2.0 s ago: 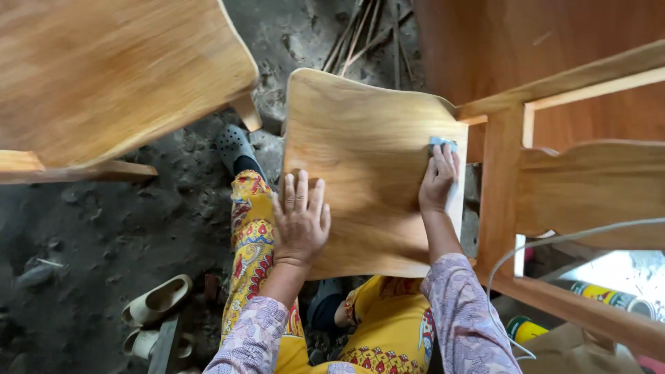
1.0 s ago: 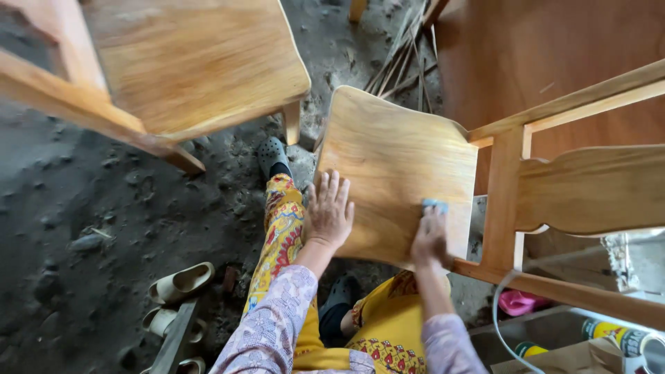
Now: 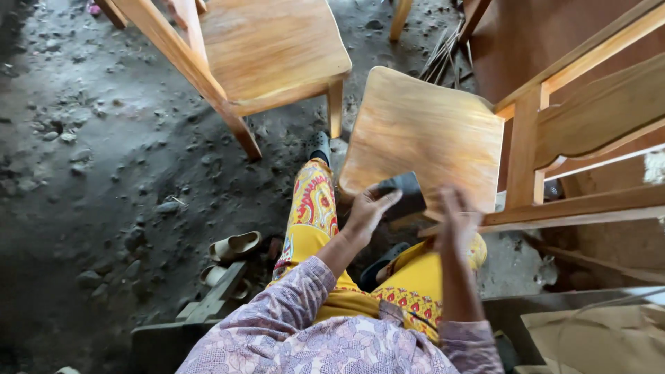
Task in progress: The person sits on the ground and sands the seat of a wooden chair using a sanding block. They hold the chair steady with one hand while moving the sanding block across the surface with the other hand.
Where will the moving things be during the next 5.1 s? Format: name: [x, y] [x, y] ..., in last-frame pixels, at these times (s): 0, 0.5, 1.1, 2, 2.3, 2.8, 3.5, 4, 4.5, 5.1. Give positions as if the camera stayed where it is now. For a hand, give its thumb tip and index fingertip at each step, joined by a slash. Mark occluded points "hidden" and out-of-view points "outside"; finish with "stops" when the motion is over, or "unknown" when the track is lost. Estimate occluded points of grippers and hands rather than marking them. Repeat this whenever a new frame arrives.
blue-gray sanding block: [401, 196] [344, 181] [350, 181] [357, 160] [357, 172] [315, 181] [392, 170] [436, 175] [445, 166] [374, 152]
left hand: [400, 192]/[397, 186] [338, 174]/[332, 172] [343, 176]/[343, 174] [352, 153]/[351, 151] [352, 162]/[353, 165] [311, 172]/[312, 168] [404, 180]/[409, 174] [438, 189]/[453, 184] [452, 176]/[461, 175] [383, 165]/[389, 155]
right hand: [447, 189]/[453, 186] outside [646, 188]/outside [640, 193]/outside [644, 189]/[651, 207] [651, 180]/[634, 192] [657, 182]/outside [661, 184]/[635, 202] [653, 169]/[629, 187] [655, 180]/[627, 202]

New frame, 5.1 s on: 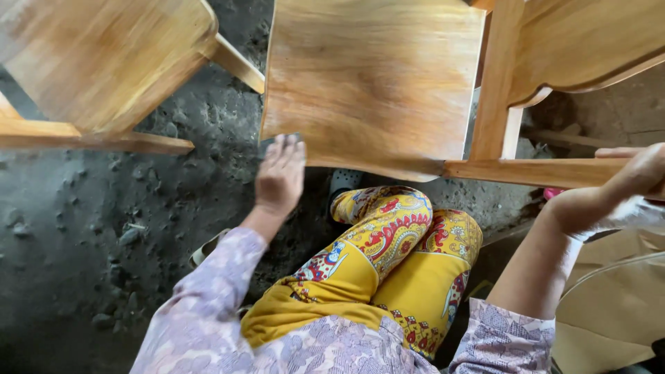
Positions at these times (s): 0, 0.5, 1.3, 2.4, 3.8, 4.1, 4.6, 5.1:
blue-gray sanding block: [287, 146] [380, 153] [415, 123] [305, 91] [420, 143] [348, 151] [417, 159] [319, 146]
left hand: [304, 159]/[307, 143] [385, 170]/[397, 162] [425, 148]/[426, 139] [323, 103]/[330, 93] [435, 161]/[439, 151] [359, 165]/[372, 156] [424, 181]/[438, 174] [332, 164]/[345, 157]
right hand: outside/[623, 179] [656, 154]/[645, 162] [646, 172]/[595, 173] [661, 168]/[607, 186] [642, 173]/[595, 181] [645, 173]/[594, 179] [650, 170]/[595, 182] [643, 180]/[591, 177]

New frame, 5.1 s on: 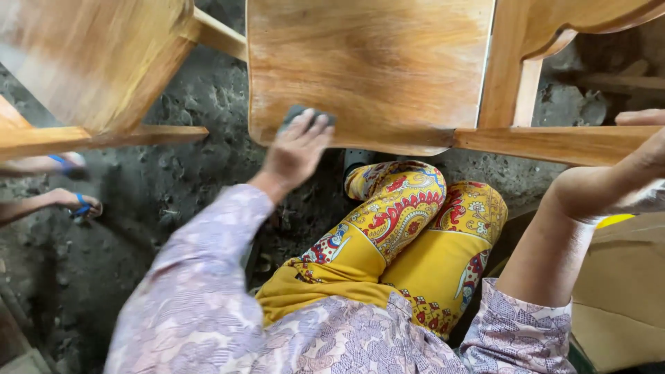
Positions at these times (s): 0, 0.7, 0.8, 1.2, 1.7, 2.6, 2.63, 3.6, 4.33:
blue-gray sanding block: [306, 122] [267, 112] [288, 107] [456, 92] [280, 65] [297, 49] [319, 49] [394, 44] [319, 78]
left hand: [323, 139]/[336, 130] [281, 128]/[296, 120] [303, 121]/[319, 113] [460, 125]/[468, 108] [305, 83]/[311, 67] [320, 65]/[322, 44] [342, 69]/[348, 45] [409, 62]/[410, 40] [322, 82]/[327, 82]
right hand: outside/[621, 134] outside/[620, 144] outside/[616, 140] outside/[633, 144] outside/[628, 136] outside/[629, 138] outside/[630, 139] outside/[632, 144] outside/[636, 145]

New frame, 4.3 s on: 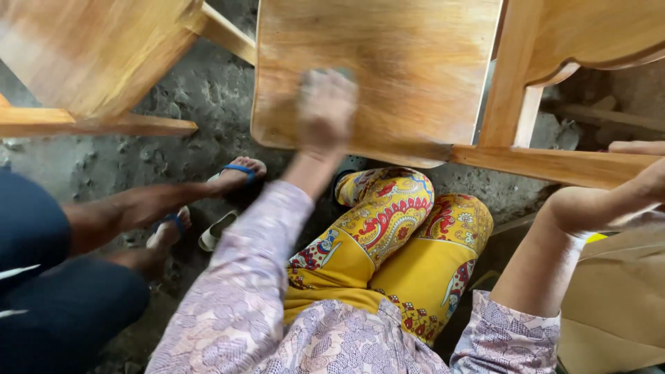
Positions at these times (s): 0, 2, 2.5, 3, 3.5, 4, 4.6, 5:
blue-gray sanding block: [328, 82] [283, 108] [279, 114] [288, 127] [279, 151] [353, 180] [458, 93] [353, 90]
left hand: [330, 87]/[335, 87] [269, 96]/[267, 101] [263, 103]/[264, 105] [271, 124]/[276, 126] [269, 147]/[269, 148] [339, 165]/[344, 168] [283, 100]/[249, 84] [277, 91]/[260, 90]

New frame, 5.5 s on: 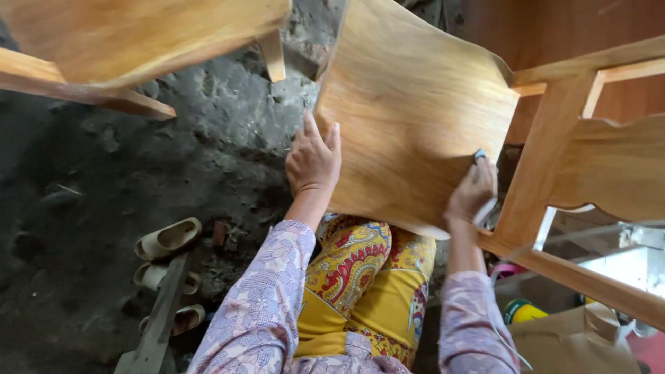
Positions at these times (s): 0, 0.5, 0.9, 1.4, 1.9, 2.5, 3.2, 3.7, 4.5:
blue-gray sanding block: [482, 163] [399, 134] [457, 140] [442, 133] [361, 112] [435, 166] [459, 120] [414, 91] [379, 60]
left hand: [336, 127]/[308, 114] [311, 109]/[315, 125] [313, 109]/[317, 130] [314, 108]/[318, 129] [312, 107]/[316, 130] [313, 107]/[318, 125] [314, 109]/[316, 128] [312, 106]/[316, 125] [314, 108]/[312, 122]
right hand: [473, 166]/[478, 155] [395, 144]/[398, 124] [442, 144]/[445, 133] [437, 133]/[438, 129] [347, 114]/[354, 104] [426, 171]/[434, 165] [452, 121]/[456, 113] [411, 100]/[400, 88] [378, 73]/[373, 57]

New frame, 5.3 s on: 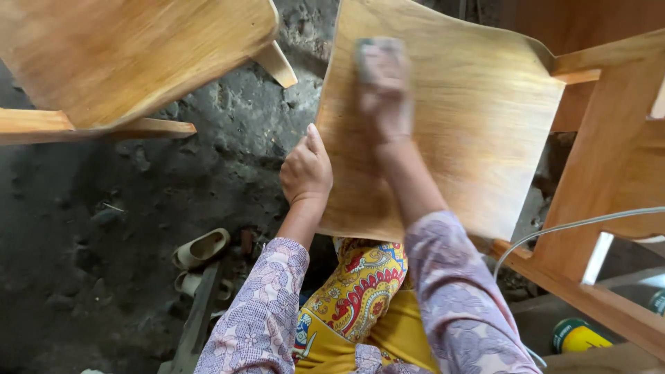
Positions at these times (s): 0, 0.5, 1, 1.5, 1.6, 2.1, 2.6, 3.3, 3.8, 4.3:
blue-gray sanding block: [379, 56] [483, 32] [386, 72] [511, 157] [496, 162] [453, 154] [361, 161] [423, 174] [511, 148] [331, 116]
right hand: [375, 66]/[369, 60] [473, 40]/[471, 27] [400, 84]/[397, 68] [494, 161]/[500, 149] [477, 169]/[485, 156] [447, 161]/[443, 147] [364, 180]/[359, 159] [414, 184]/[414, 166] [499, 151]/[496, 140] [329, 139]/[326, 119]

